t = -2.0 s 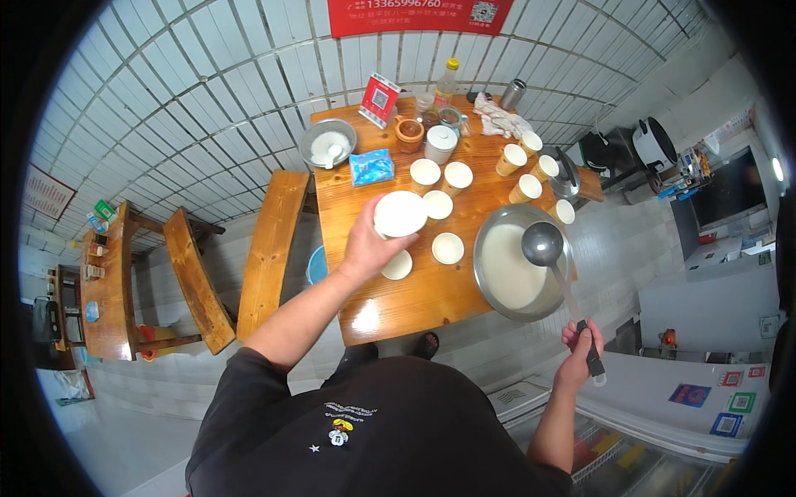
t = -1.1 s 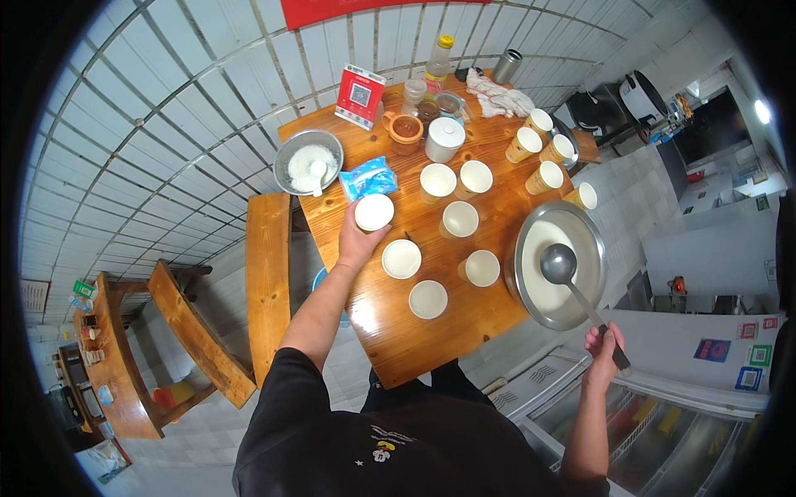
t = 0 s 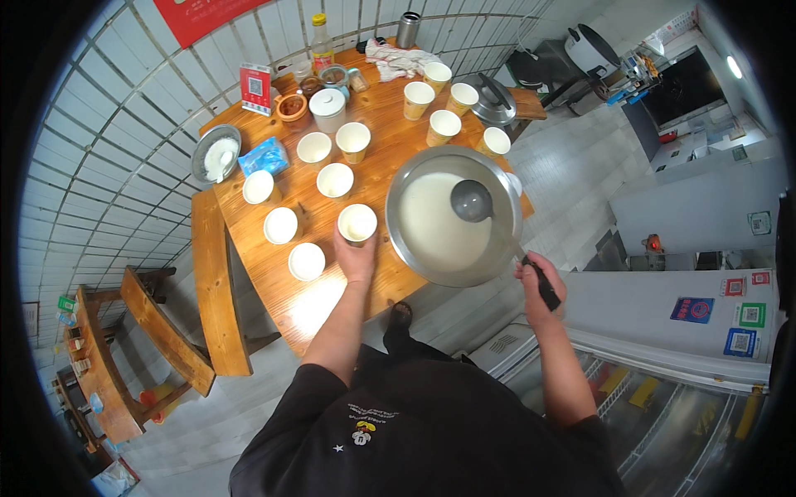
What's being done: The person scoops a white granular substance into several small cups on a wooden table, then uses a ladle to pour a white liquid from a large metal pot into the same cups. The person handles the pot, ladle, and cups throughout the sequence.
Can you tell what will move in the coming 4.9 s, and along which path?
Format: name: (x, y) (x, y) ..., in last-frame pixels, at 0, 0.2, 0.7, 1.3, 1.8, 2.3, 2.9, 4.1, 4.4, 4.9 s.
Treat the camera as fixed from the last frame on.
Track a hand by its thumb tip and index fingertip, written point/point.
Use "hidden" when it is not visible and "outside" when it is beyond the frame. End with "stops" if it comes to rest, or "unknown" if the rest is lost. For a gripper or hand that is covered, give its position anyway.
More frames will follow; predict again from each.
metal ladle with black handle: (502, 235) (491, 237) (477, 245) (540, 227) (550, 222) (538, 252) (492, 247) (550, 222) (543, 229) (531, 255)
yellow paper cup: (357, 225) (356, 232) (393, 257) (445, 224) (470, 218) (463, 221) (421, 242) (446, 226) stops
left hand: (375, 231)/(340, 219) (369, 240)/(342, 230) (389, 271)/(363, 237) (428, 241)/(410, 203) (455, 231)/(433, 200) (450, 234)/(427, 205) (411, 249)/(388, 220) (435, 239)/(412, 206) (441, 234)/(419, 203) (439, 234)/(415, 206)
right hand: (528, 268)/(528, 254) (509, 270)/(510, 254) (507, 252)/(502, 245) (587, 239)/(575, 229) (591, 243)/(582, 228) (557, 297)/(560, 289) (501, 274)/(503, 261) (602, 239)/(589, 226) (592, 247)/(580, 232) (556, 302)/(559, 291)

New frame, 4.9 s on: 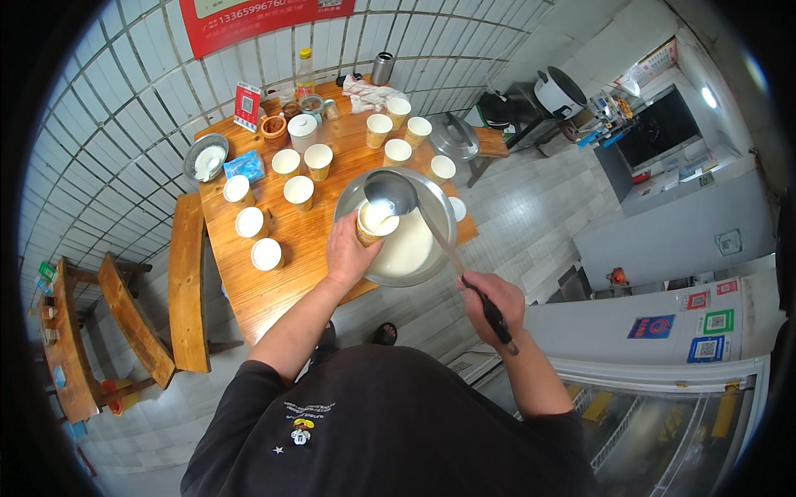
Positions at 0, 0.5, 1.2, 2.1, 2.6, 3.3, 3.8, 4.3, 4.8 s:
metal ladle with black handle: (442, 244) (436, 243) (433, 253) (445, 232) (428, 241) (459, 240) (458, 251) (457, 261) (458, 253)
yellow paper cup: (377, 221) (344, 235) (345, 242) (354, 240) (353, 242) (323, 243) (309, 243) (314, 239) (312, 232)
left hand: (379, 240)/(359, 213) (352, 253)/(329, 224) (357, 260)/(333, 229) (366, 257)/(341, 229) (365, 257)/(342, 228) (340, 257)/(311, 234) (327, 251)/(300, 237) (330, 249)/(304, 237) (318, 277)/(300, 263)
right hand: (469, 289)/(468, 276) (453, 273)/(454, 260) (462, 258)/(459, 253) (502, 241)/(490, 232) (473, 269)/(466, 254) (507, 256)/(499, 248) (503, 265)/(498, 259) (500, 274)/(495, 267) (495, 266)/(490, 260)

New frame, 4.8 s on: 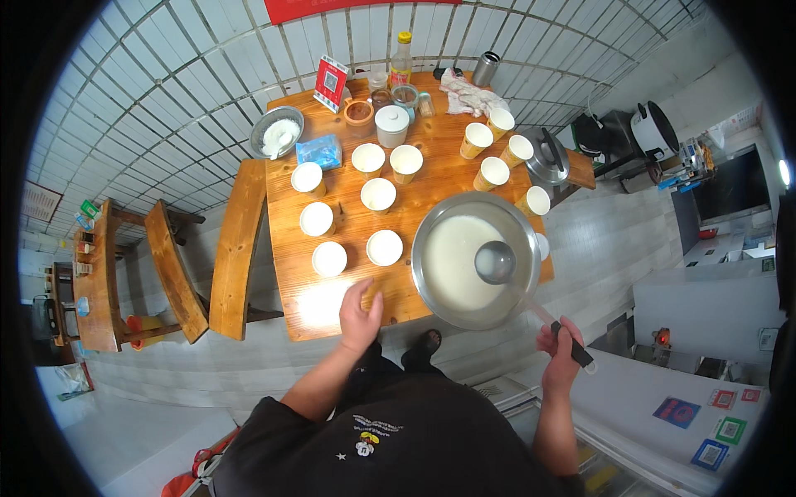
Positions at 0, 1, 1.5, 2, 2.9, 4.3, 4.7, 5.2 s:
metal ladle with black handle: (532, 303) (519, 299) (522, 294) (510, 294) (551, 294) (501, 295) (535, 294) (555, 293)
yellow paper cup: (378, 196) (359, 352) (356, 374) (415, 282) (472, 254) (446, 252) (454, 251) (470, 249)
left hand: (381, 292)/(365, 274) (351, 382)/(383, 320) (345, 410)/(371, 349) (417, 313)/(412, 256) (475, 276)/(462, 233) (452, 274)/(437, 235) (458, 273)/(444, 233) (474, 270)/(459, 232)
right hand: (565, 329)/(561, 319) (536, 316)/(534, 307) (523, 314)/(526, 304) (535, 308)/(533, 300) (585, 324)/(580, 308) (521, 309)/(521, 300) (569, 313)/(564, 303) (592, 321)/(587, 305)

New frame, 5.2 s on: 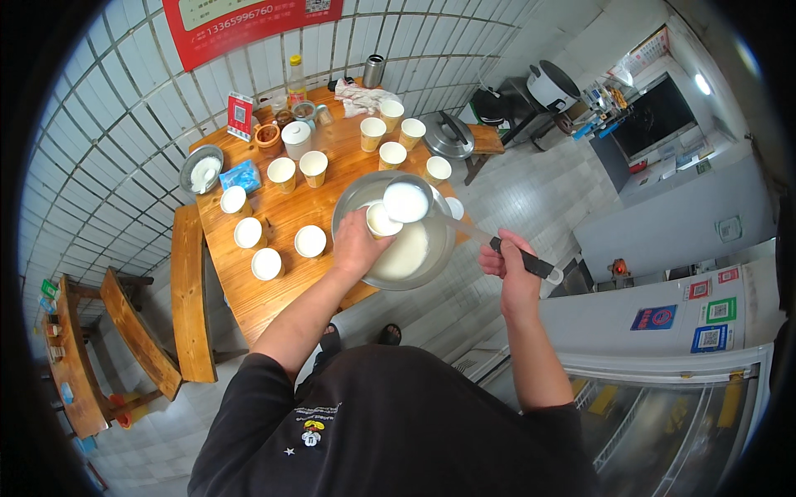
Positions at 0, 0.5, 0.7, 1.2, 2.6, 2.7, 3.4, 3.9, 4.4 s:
metal ladle with black handle: (464, 229) (438, 248) (448, 236) (423, 256) (457, 239) (454, 241) (472, 236) (468, 238) (451, 238)
yellow paper cup: (383, 221) (380, 221) (374, 223) (364, 227) (386, 227) (386, 228) (358, 223) (283, 190) (287, 191)
left hand: (391, 237)/(369, 209) (389, 238)/(366, 209) (383, 241)/(361, 212) (372, 246)/(351, 216) (396, 244)/(373, 213) (396, 244)/(373, 213) (373, 237)/(346, 210) (305, 198)/(274, 186) (304, 200)/(278, 192)
right hand: (508, 241)/(500, 232) (460, 288)/(458, 274) (464, 277)/(464, 263) (438, 270)/(438, 262) (486, 272)/(483, 256) (483, 276)/(481, 259) (501, 281)/(501, 264) (503, 272)/(501, 258) (490, 264)/(486, 253)

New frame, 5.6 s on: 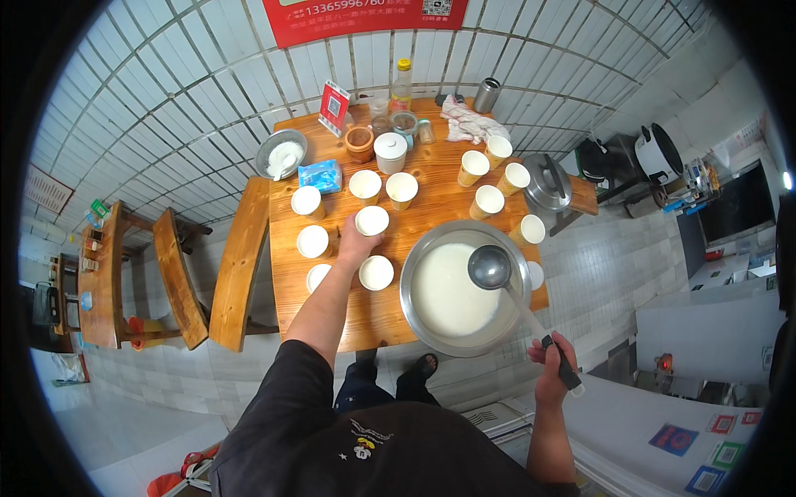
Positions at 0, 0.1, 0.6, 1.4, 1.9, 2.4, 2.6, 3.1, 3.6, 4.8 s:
metal ladle with black handle: (524, 309) (523, 308) (521, 310) (510, 325) (503, 321) (489, 319) (490, 322) (536, 322) (536, 328) (487, 319)
yellow paper cup: (364, 186) (364, 186) (364, 186) (362, 173) (353, 370) (344, 385) (371, 336) (448, 284) (466, 280) (438, 280)
left hand: (383, 236)/(363, 214) (384, 238)/(362, 215) (382, 237)/(355, 216) (369, 189)/(358, 151) (342, 399)/(373, 332) (342, 420)/(355, 356) (375, 371)/(373, 308) (447, 307)/(439, 262) (472, 301)/(460, 262) (442, 302)/(429, 260)
right hand: (553, 348)/(551, 334) (553, 347)/(552, 333) (551, 348)/(550, 335) (537, 365)/(539, 353) (523, 340)/(523, 330) (500, 338)/(503, 326) (518, 334)/(515, 326) (570, 344)/(564, 331) (566, 355)/(565, 338) (503, 337)/(503, 329)

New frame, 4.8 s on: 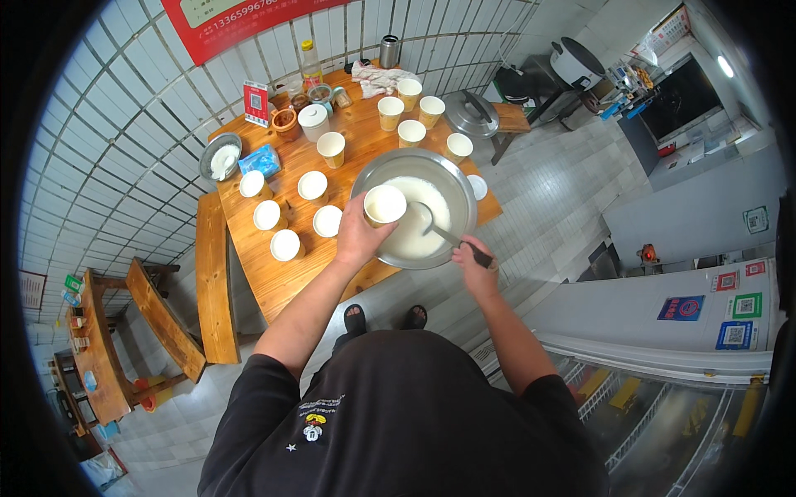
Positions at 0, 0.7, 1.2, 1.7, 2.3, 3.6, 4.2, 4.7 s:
metal ladle with black handle: (444, 234) (490, 211) (477, 211) (465, 222) (443, 235) (473, 212) (477, 213) (467, 220)
yellow paper cup: (383, 206) (396, 207) (404, 206) (401, 204) (378, 209) (402, 207) (388, 200) (289, 152)
left hand: (394, 225)/(370, 192) (405, 225)/(385, 194) (415, 219)/(395, 190) (412, 221)/(387, 192) (390, 226)/(365, 198) (413, 222)/(390, 193) (397, 216)/(371, 189) (304, 162)/(275, 149)
right hand: (464, 245)/(462, 238) (533, 221)/(525, 215) (520, 228)/(515, 216) (488, 264)/(489, 250) (458, 253)/(458, 244) (514, 243)/(510, 228) (506, 267)/(507, 248) (507, 258)/(506, 244)

